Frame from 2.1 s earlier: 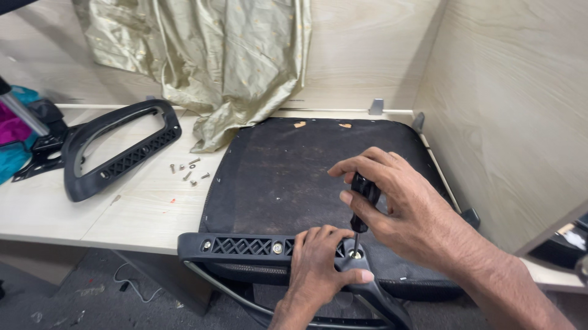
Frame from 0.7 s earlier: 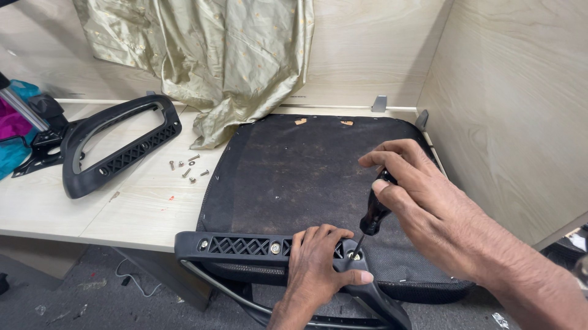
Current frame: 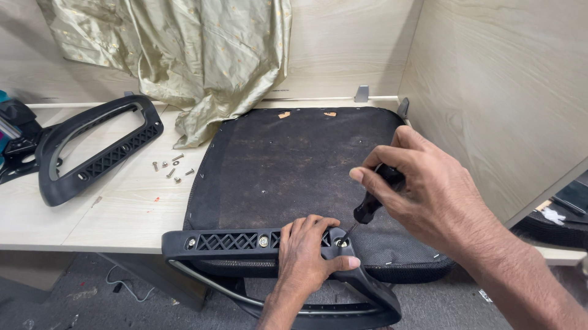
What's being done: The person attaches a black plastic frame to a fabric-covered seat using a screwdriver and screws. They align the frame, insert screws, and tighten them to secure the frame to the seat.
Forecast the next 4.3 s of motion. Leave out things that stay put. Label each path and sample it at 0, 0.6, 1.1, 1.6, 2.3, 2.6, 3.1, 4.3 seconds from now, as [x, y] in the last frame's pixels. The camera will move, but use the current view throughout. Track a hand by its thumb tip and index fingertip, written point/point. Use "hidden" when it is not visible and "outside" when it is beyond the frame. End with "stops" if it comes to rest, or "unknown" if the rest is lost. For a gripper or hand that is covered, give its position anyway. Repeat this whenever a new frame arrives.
black-handled screwdriver: [369, 204] [364, 205] [358, 205] [358, 205] [361, 201] stops
left hand: [361, 267]/[339, 226] [360, 266]/[341, 225] [361, 266]/[342, 224] [359, 266]/[341, 225] [335, 247]/[304, 233] [337, 255]/[289, 287] [341, 248]/[327, 269] [342, 250]/[329, 271]
right hand: [364, 184]/[381, 182] [342, 195]/[367, 183] [348, 196]/[351, 164] [357, 180]/[351, 166] [359, 178]/[362, 167] [336, 187]/[376, 184] [365, 191]/[369, 174] [363, 176]/[360, 155]

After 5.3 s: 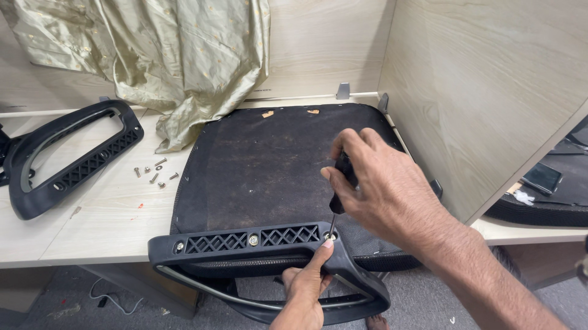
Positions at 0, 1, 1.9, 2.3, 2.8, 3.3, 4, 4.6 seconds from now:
black-handled screwdriver: [338, 196] [340, 201] [342, 199] [344, 200] [340, 192] [352, 196] [342, 195] [337, 197]
left hand: [330, 244]/[313, 266] [329, 248]/[310, 268] [308, 230]/[309, 254] [310, 232]/[309, 260] [307, 233]/[309, 259] [355, 255]/[328, 211] [362, 253]/[335, 224] [351, 234]/[336, 228]
right hand: [329, 177]/[340, 161] [325, 182]/[339, 177] [328, 191]/[332, 175] [332, 178]/[345, 170] [327, 188]/[334, 164] [361, 194]/[356, 176] [336, 188]/[353, 176] [331, 181]/[347, 163]

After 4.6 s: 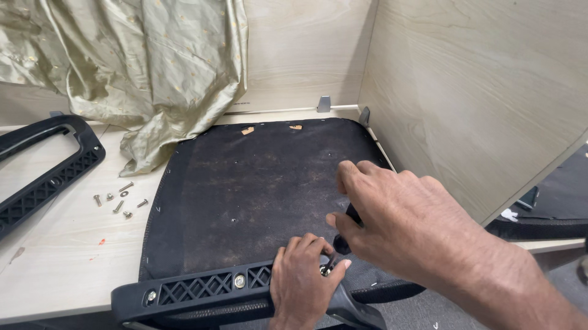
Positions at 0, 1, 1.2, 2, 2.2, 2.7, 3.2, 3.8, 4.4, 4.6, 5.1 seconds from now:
black-handled screwdriver: [344, 238] [401, 216] [398, 217] [372, 214] [377, 211] [417, 247] [421, 252] [428, 257] [428, 255] [438, 240] [447, 120]
black fabric-covered seat: [274, 206] [274, 206] [274, 206] [274, 206] [274, 206] [274, 206] [288, 194] [287, 195] [285, 193] [285, 186] [276, 149]
black plastic armrest frame: [240, 286] [240, 286] [240, 286] [240, 286] [240, 286] [240, 286] [291, 260] [294, 263] [292, 260] [288, 252] [273, 213]
left hand: [349, 265]/[332, 258] [318, 236]/[288, 213] [317, 235]/[286, 211] [306, 221]/[283, 206] [302, 221]/[282, 203] [238, 214]/[207, 195] [187, 192]/[171, 215] [190, 187]/[169, 217] [182, 188]/[166, 223] [181, 189]/[172, 227] [173, 197]/[168, 231]
right hand: [337, 222]/[352, 198] [395, 230]/[395, 237] [390, 230]/[400, 243] [373, 225]/[385, 239] [373, 222]/[386, 238] [385, 259]/[406, 285] [379, 244]/[388, 269] [394, 241]/[403, 267] [392, 238]/[399, 257] [396, 228]/[408, 247] [388, 142]/[409, 152]

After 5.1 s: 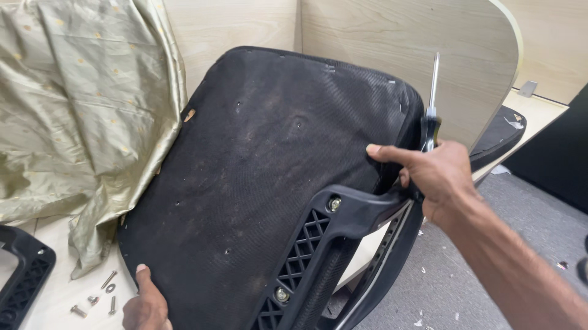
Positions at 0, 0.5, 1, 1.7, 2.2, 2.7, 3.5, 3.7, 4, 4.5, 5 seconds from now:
black-handled screwdriver: [429, 128] [424, 18] [378, 1] [358, 8] [261, 183] [220, 214] [153, 241] [102, 252] [97, 264] [97, 257] [100, 247]
black fabric-covered seat: [262, 188] [252, 143] [243, 123] [232, 116] [228, 107] [214, 116] [209, 119] stops
black plastic armrest frame: [303, 275] [324, 235] [339, 168] [342, 130] [329, 121] [279, 126] [252, 134] stops
black plastic armrest frame: [22, 275] [22, 275] [22, 275] [22, 275] [22, 275] [22, 275] outside outside outside outside outside
silver screw: hidden hidden hidden hidden [10, 249] [10, 249] [19, 259] [22, 267] [60, 263] [74, 265] [81, 266]
left hand: [143, 265]/[147, 304] [167, 272]/[192, 290] [227, 243]/[229, 265] [275, 231]/[268, 257] [271, 239]/[282, 246] [79, 289]/[63, 292] outside outside outside [51, 301]/[36, 289] [74, 283]/[76, 274]
right hand: [379, 158]/[399, 163] [367, 72]/[393, 62] [345, 36]/[368, 31] [335, 32]/[340, 25] [249, 201]/[255, 196] [207, 235]/[216, 235] [131, 268]/[142, 263] [72, 282]/[84, 270] [69, 259]/[62, 268] [71, 250]/[66, 258] [74, 241]/[67, 254]

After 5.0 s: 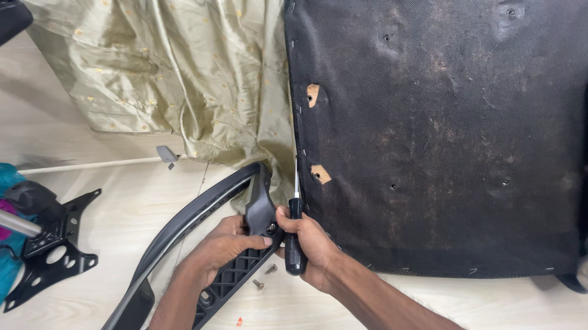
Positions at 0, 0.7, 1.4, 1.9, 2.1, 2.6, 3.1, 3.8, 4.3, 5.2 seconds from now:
black-handled screwdriver: [295, 220] [301, 217] [306, 227] [297, 255] [301, 251] [326, 215] [352, 205] [299, 261] [279, 244] [286, 291]
black plastic armrest frame: [202, 261] [199, 249] [190, 256] [158, 252] [124, 254] [141, 205] [246, 148] [212, 127] [185, 144] [216, 136]
silver screw: [272, 228] [277, 225] [288, 237] [290, 271] [285, 264] [294, 266] stops
left hand: [271, 244]/[265, 233] [272, 240]/[270, 234] [264, 229]/[262, 219] [203, 192]/[201, 185] [143, 184]/[143, 178] [93, 138]/[105, 132] [181, 54]/[217, 58] [146, 42]/[189, 59] [109, 63]/[156, 80] [128, 37]/[183, 52]
right hand: [279, 210]/[269, 218] [272, 229]/[285, 232] [291, 242]/[294, 244] [294, 279]/[298, 276] [297, 272]/[300, 271] [305, 231]/[319, 240] [327, 218]/[343, 231] [287, 267]/[304, 268] [270, 249]/[286, 249] [278, 300]/[292, 297]

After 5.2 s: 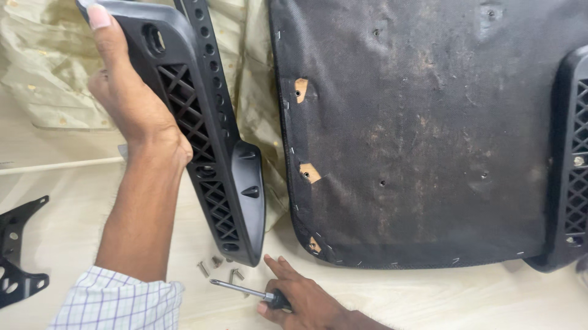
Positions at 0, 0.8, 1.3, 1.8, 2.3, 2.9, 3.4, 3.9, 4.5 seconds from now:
black-handled screwdriver: [268, 297] [341, 271] [338, 283] [348, 280] [350, 290] [344, 282] [346, 286] [342, 284] [347, 275]
black fabric-covered seat: [427, 115] [423, 121] [418, 123] [421, 125] [417, 123] [411, 121] [422, 126] [412, 121] [416, 107]
black plastic armrest frame: [571, 161] outside outside outside [587, 163] [581, 161] [587, 167] [575, 160] [576, 146]
black plastic armrest frame: [198, 133] [259, 159] [267, 160] [284, 157] [285, 164] [291, 159] [295, 166] [291, 167] [306, 148]
left hand: [90, 11]/[157, 35] [200, 95]/[238, 106] [254, 128]/[259, 132] [284, 116]/[289, 127] [285, 94]/[299, 104] [274, 76]/[279, 93] [252, 88]/[286, 93] [241, 76]/[292, 83] [290, 55]/[310, 57]
right hand: [261, 307]/[274, 302] [330, 253]/[324, 257] [339, 262]/[349, 278] [346, 259]/[337, 263] [342, 251]/[334, 275] [315, 254]/[367, 281] [321, 258]/[367, 273] [318, 265]/[352, 275] [332, 247]/[351, 267]

